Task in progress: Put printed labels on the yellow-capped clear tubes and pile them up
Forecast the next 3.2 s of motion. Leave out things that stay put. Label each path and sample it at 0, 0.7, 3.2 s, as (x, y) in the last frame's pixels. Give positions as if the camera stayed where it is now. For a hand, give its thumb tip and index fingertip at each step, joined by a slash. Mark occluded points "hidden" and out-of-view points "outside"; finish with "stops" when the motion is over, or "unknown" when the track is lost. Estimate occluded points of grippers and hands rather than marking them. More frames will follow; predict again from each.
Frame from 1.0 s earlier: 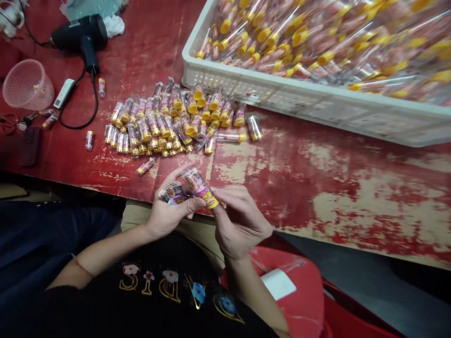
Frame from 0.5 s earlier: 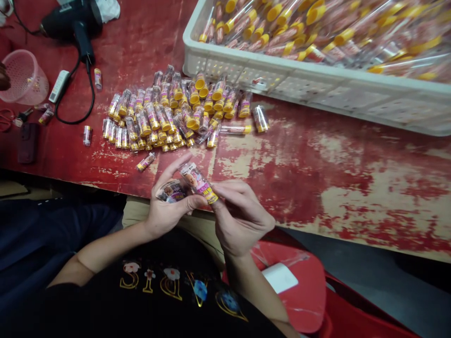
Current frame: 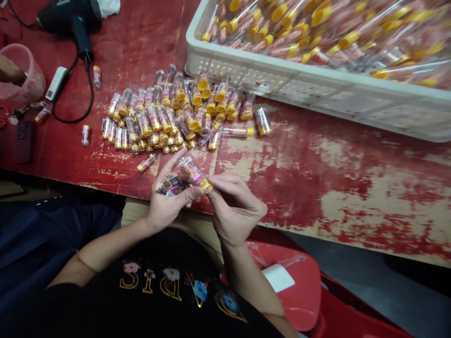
stack of printed label sleeves: (169, 185) (163, 175) (83, 171)
yellow-capped clear tube: (195, 176) (190, 156) hidden
left hand: (205, 190)/(187, 150) (189, 167)/(178, 144) (78, 164)/(91, 172)
right hand: (204, 187)/(210, 180) (202, 164)/(202, 156) unknown

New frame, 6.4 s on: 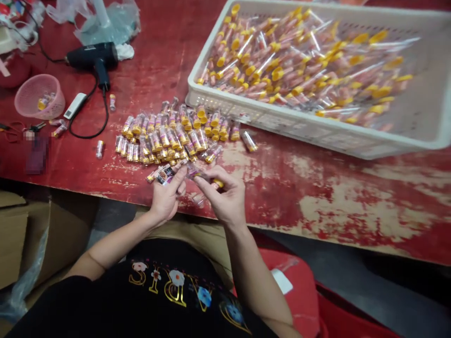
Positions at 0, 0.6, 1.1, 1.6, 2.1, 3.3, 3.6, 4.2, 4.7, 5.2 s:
stack of printed label sleeves: (164, 175) (200, 179) (218, 200) (228, 213) (219, 208) (163, 182) (172, 180) (169, 193) (170, 190) (173, 181)
yellow-capped clear tube: (211, 181) (264, 204) (264, 221) (264, 219) (251, 208) hidden hidden hidden hidden hidden
left hand: (192, 168)/(178, 175) (229, 175)/(208, 187) (258, 208)/(232, 205) (266, 229)/(254, 188) (258, 219)/(240, 182) (173, 174)/(174, 177) (183, 172)/(183, 175) (179, 182)/(180, 189) (181, 179)/(182, 182) (181, 171)/(180, 175)
right hand: (195, 179)/(198, 181) (264, 205)/(264, 198) (269, 243)/(284, 222) (269, 239)/(290, 232) (256, 227)/(271, 219) (236, 145)/(238, 139) (213, 149)/(218, 137) (249, 169)/(248, 162) (283, 120)/(284, 106) (233, 106)/(227, 81)

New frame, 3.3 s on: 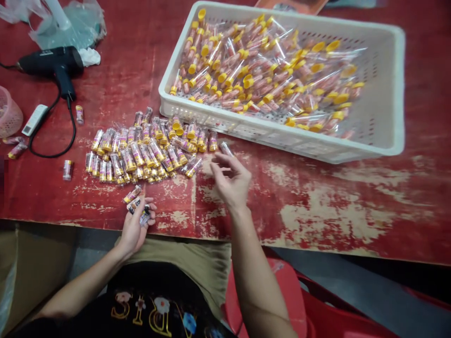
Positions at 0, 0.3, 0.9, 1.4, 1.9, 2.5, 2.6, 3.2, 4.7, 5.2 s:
stack of printed label sleeves: (140, 209) (149, 206) (146, 222) (147, 218) (150, 207) (150, 211) (150, 214) (189, 203) (180, 201) (194, 218)
yellow-capped clear tube: hidden hidden hidden hidden hidden hidden hidden (219, 177) (211, 194) (211, 194)
left hand: (149, 200)/(152, 200) (159, 197)/(161, 198) (157, 208)/(159, 214) (157, 207)/(160, 207) (157, 196)/(159, 197) (157, 200)/(157, 199) (157, 203)/(158, 201) (196, 192)/(198, 193) (186, 192)/(189, 193) (223, 217)/(196, 218)
right hand: (213, 163)/(215, 155) (191, 166)/(195, 153) (229, 185)/(228, 177) (257, 139)/(257, 124) (209, 117)/(201, 91) (218, 102)/(215, 86) (245, 74)/(241, 64) (218, 188)/(214, 170) (226, 199)/(220, 196) (226, 208)/(225, 197)

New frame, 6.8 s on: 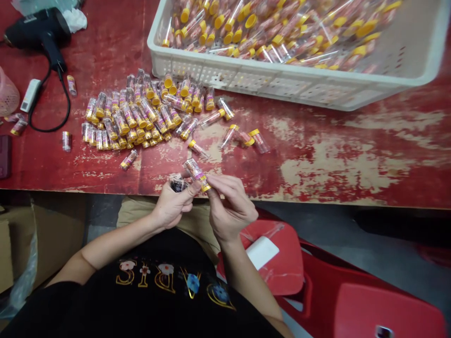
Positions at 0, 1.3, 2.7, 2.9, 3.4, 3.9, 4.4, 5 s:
stack of printed label sleeves: (178, 185) (162, 168) (163, 173) (163, 173) (165, 174) (166, 177) (170, 180) (171, 184)
yellow-capped clear tube: (199, 149) (192, 163) (223, 165) (214, 182) (207, 181) (196, 181) stops
left hand: (207, 182)/(192, 180) (170, 157)/(168, 152) (186, 159)/(174, 168) (187, 161)/(176, 169) (194, 169)/(183, 175) (190, 174)/(195, 179) (196, 176)/(189, 185) (199, 185)/(200, 186)
right hand: (206, 187)/(206, 180) (193, 167)/(191, 158) (218, 173)/(214, 163) (209, 188)/(217, 175) (211, 194)/(215, 174) (198, 198)/(206, 181) (206, 194)/(210, 177) (207, 191)/(214, 184)

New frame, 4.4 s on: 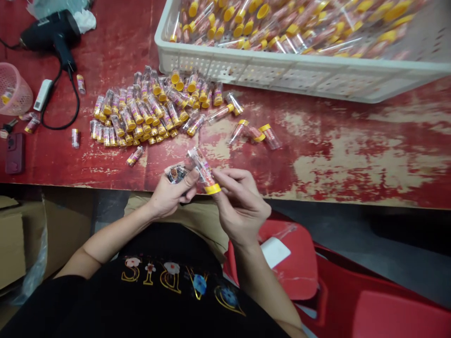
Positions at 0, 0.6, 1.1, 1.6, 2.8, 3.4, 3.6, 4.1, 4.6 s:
stack of printed label sleeves: (175, 174) (177, 177) (170, 148) (174, 152) (160, 162) (159, 165) (163, 166) (169, 162) (176, 172)
yellow-capped clear tube: (203, 171) (203, 171) (193, 116) hidden hidden hidden hidden hidden hidden
yellow-capped clear tube: (238, 131) (238, 131) (238, 131) (237, 126) (212, 173) (224, 172) (221, 175) (204, 174) (203, 174)
left hand: (202, 168)/(195, 179) (206, 178)/(207, 180) (188, 134)/(190, 139) (187, 141)/(187, 140) (184, 155)/(173, 165) (178, 156)/(169, 170) (180, 159)/(173, 169) (196, 162)/(186, 167) (206, 179)/(199, 160)
right hand: (212, 188)/(217, 170) (214, 185)/(221, 177) (204, 124)/(202, 120) (220, 121)/(235, 120) (200, 163)/(195, 154) (228, 165)/(223, 150) (230, 175)/(238, 153) (216, 193)/(220, 173) (213, 186)/(220, 177)

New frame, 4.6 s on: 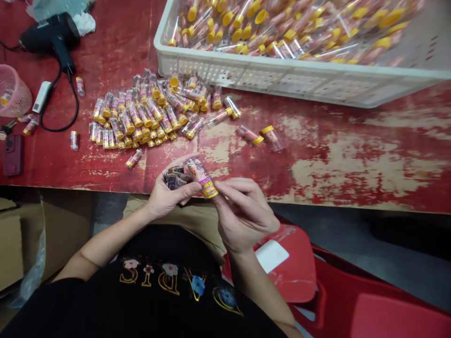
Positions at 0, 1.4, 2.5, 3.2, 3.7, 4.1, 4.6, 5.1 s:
stack of printed label sleeves: (175, 177) (158, 165) (159, 170) (160, 165) (164, 166) (167, 165) (175, 175) (174, 176)
yellow-capped clear tube: (250, 135) (238, 134) (217, 181) (216, 184) (217, 186) (203, 182) (195, 176) (193, 175)
left hand: (204, 184)/(198, 165) (171, 156)/(170, 154) (185, 163)/(177, 169) (180, 156)/(169, 170) (185, 158)/(174, 171) (194, 166)/(188, 158) (201, 180)/(193, 186) (201, 182)/(192, 184)
right hand: (212, 191)/(219, 183) (227, 131)/(226, 122) (187, 171)/(197, 155) (206, 189)/(212, 176) (214, 191)/(221, 177) (209, 198)/(215, 180) (208, 192)/(209, 176) (208, 188)/(207, 179)

